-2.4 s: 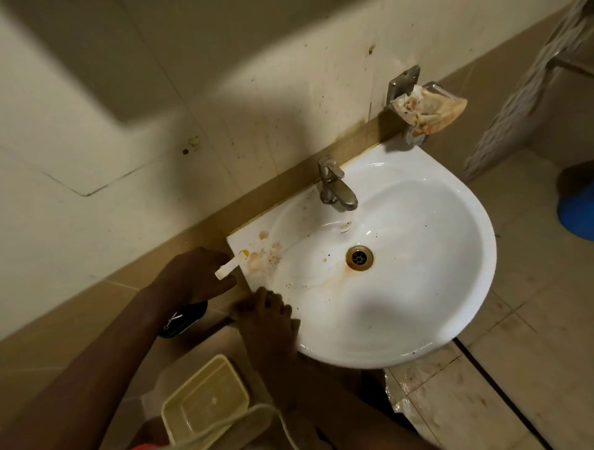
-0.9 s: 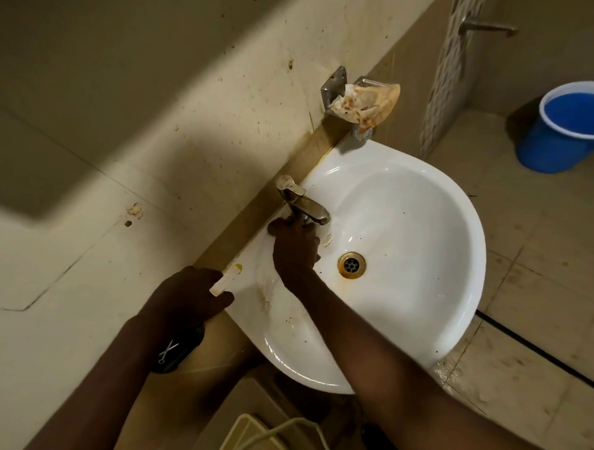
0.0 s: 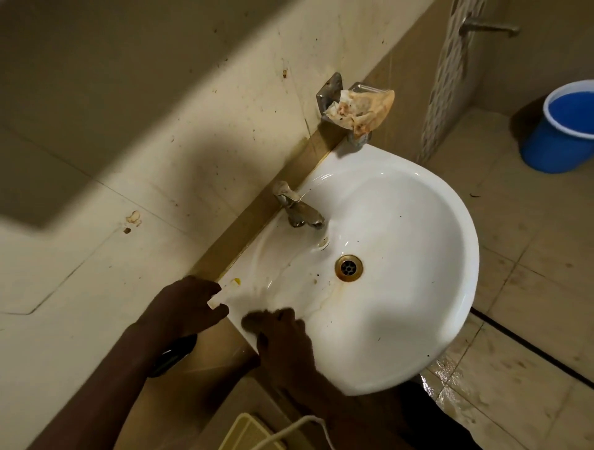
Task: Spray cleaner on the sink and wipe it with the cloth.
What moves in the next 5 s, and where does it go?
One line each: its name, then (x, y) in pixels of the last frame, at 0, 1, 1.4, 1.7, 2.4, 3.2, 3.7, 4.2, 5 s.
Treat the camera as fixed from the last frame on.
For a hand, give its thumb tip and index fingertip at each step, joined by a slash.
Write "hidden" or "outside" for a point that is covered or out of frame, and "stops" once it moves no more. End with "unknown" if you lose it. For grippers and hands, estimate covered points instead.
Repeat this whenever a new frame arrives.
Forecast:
black spray bottle with white and yellow nozzle: (219, 298) (220, 314) (235, 325) (234, 323) (251, 297) (258, 303) (266, 307) (267, 303) (296, 295)
brown wiping cloth: (257, 322) (250, 280) (285, 354) (283, 339) (276, 288) (304, 257) (324, 359) (281, 331) (317, 309)
left hand: (227, 299)/(220, 293) (231, 316)/(218, 320) (244, 325)/(242, 314) (243, 320)/(242, 310) (258, 296)/(251, 288) (267, 300)/(262, 285) (271, 306)/(263, 294) (269, 306)/(262, 291) (298, 296)/(287, 282)
right hand: (250, 337)/(243, 325) (251, 288)/(246, 278) (288, 361)/(278, 355) (292, 345)/(284, 336) (268, 302)/(264, 291) (298, 258)/(307, 256) (326, 362)/(316, 349) (284, 335)/(272, 329) (324, 313)/(315, 302)

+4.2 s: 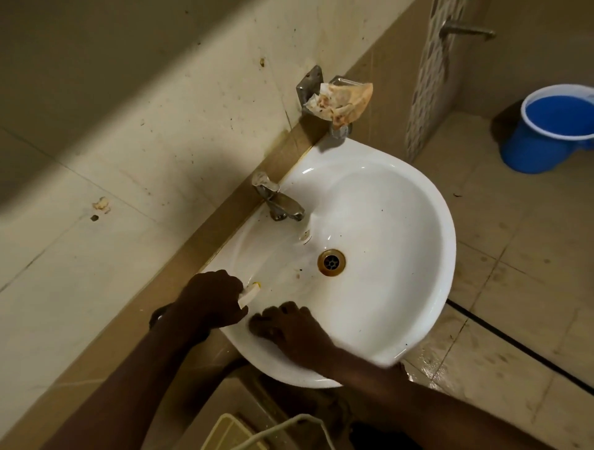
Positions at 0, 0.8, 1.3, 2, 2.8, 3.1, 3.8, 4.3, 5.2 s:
black spray bottle with white and yellow nozzle: (248, 296) (277, 288) (276, 290) (293, 298) (291, 306) (294, 309) (300, 320) (289, 329) (257, 368)
brown wiping cloth: (262, 325) (300, 304) (306, 301) (347, 314) (372, 291) (321, 300) (387, 316) (354, 342) (364, 360)
left hand: (250, 298)/(243, 284) (280, 288)/(269, 275) (277, 290)/(268, 276) (295, 290)/(272, 306) (286, 312)/(274, 308) (293, 316)/(284, 306) (302, 321)/(292, 305) (293, 330)/(290, 305) (265, 372)/(261, 349)
right hand: (265, 327)/(253, 323) (307, 307)/(298, 296) (318, 304)/(309, 289) (354, 308)/(342, 292) (373, 284)/(367, 279) (333, 303)/(323, 293) (394, 319)/(380, 316) (360, 342)/(345, 335) (369, 367)/(348, 360)

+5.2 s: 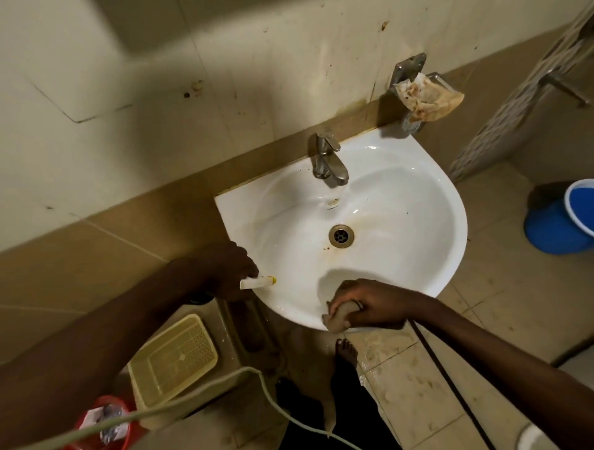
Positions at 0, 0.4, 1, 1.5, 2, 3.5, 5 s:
black spray bottle with white and yellow nozzle: (253, 283) (247, 281) (226, 293) (198, 264) (201, 262) (274, 323) (307, 321)
brown wiping cloth: (341, 316) (302, 319) (316, 320) (264, 188) (265, 176) (306, 296) (370, 316)
left hand: (260, 288)/(261, 271) (249, 290)/(245, 278) (231, 304)/(227, 293) (203, 266)/(197, 258) (210, 270)/(191, 264) (283, 325)/(267, 322) (313, 323)/(309, 309)
right hand: (342, 323)/(327, 311) (309, 321)/(296, 307) (324, 324)/(310, 309) (270, 195)/(276, 192) (272, 180)/(273, 172) (313, 302)/(300, 301) (378, 322)/(358, 313)

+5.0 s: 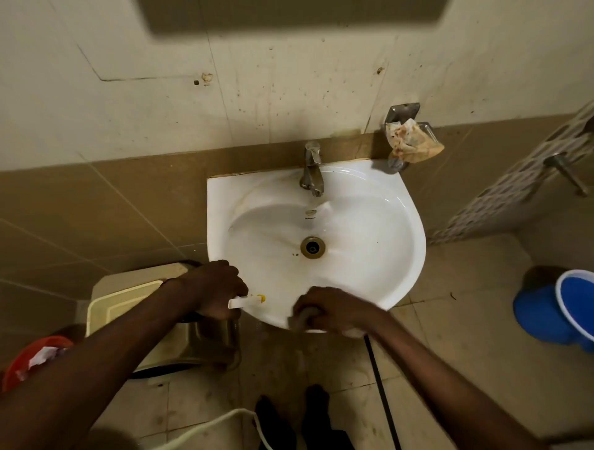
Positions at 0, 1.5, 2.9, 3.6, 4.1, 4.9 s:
black spray bottle with white and yellow nozzle: (242, 302) (219, 297) (227, 279) (231, 273) (233, 272) (314, 270)
brown wiping cloth: (303, 317) (289, 307) (252, 275) (257, 279) (254, 284) (387, 246)
left hand: (246, 305)/(249, 294) (220, 304)/(209, 297) (226, 288)/(218, 285) (234, 280)/(229, 277) (234, 280)/(224, 278) (319, 272)/(302, 266)
right hand: (307, 324)/(293, 312) (295, 311)/(279, 301) (255, 281)/(256, 270) (258, 285)/(256, 275) (259, 288)/(254, 285) (394, 256)/(398, 249)

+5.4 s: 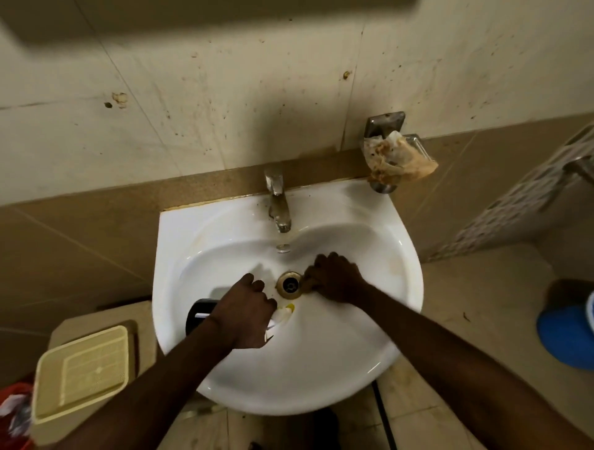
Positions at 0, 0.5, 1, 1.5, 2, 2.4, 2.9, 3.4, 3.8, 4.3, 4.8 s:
black spray bottle with white and yellow nozzle: (278, 319) (250, 310) (253, 315) (239, 360) (248, 334) (256, 313) (256, 280) (247, 258) (223, 258) stops
brown wiping cloth: (309, 282) (259, 285) (323, 284) (338, 355) (300, 356) (270, 290) (272, 254) (277, 226) (233, 222) hidden hidden
left hand: (268, 326)/(249, 324) (244, 311)/(223, 318) (236, 325)/(224, 316) (235, 361)/(219, 350) (242, 337)/(221, 329) (247, 322)/(238, 306) (257, 286)/(238, 289) (252, 260)/(243, 262) (230, 257)/(226, 261) (232, 252)/(227, 266) (234, 255)/(228, 270)
right hand: (314, 287)/(314, 282) (266, 294)/(270, 285) (331, 289)/(329, 281) (345, 360)/(331, 353) (306, 358)/(298, 349) (270, 296)/(270, 290) (276, 265)/(269, 255) (277, 227)/(292, 224) (247, 229)/(247, 229) (259, 215)/(263, 207) (256, 214)/(256, 206)

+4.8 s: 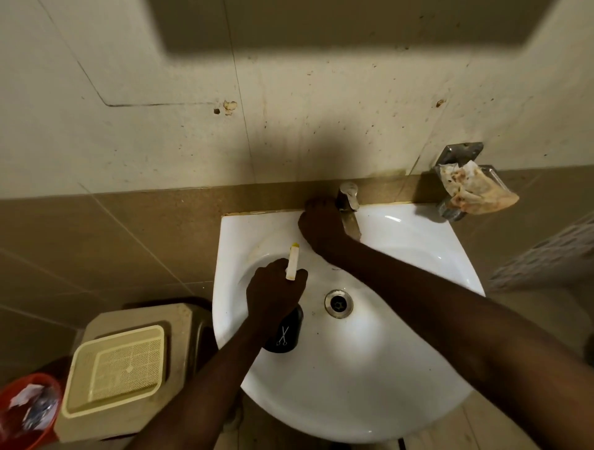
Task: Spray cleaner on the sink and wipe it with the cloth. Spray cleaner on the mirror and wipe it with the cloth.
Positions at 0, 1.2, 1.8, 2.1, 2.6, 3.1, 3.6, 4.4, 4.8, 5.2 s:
black spray bottle with white and yellow nozzle: (292, 265) (293, 284) (309, 290) (304, 293) (296, 354) (306, 332) (319, 321) (421, 253) outside hidden
brown wiping cloth: hidden (351, 281) (357, 280) (352, 311) (340, 388) (327, 333) (348, 303) (456, 199) outside hidden
left hand: (302, 266)/(293, 280) (300, 286)/(287, 295) (294, 304)/(286, 288) (289, 311)/(284, 287) (315, 345)/(283, 335) (303, 337)/(298, 319) (318, 327)/(307, 312) (429, 257)/(405, 250) outside unknown
right hand: (317, 228)/(317, 220) (363, 300)/(355, 291) (363, 284)/(356, 279) (281, 306)/(290, 292) (349, 394)/(328, 384) (332, 336)/(324, 331) (354, 305)/(344, 298) (462, 195)/(462, 172) outside unknown

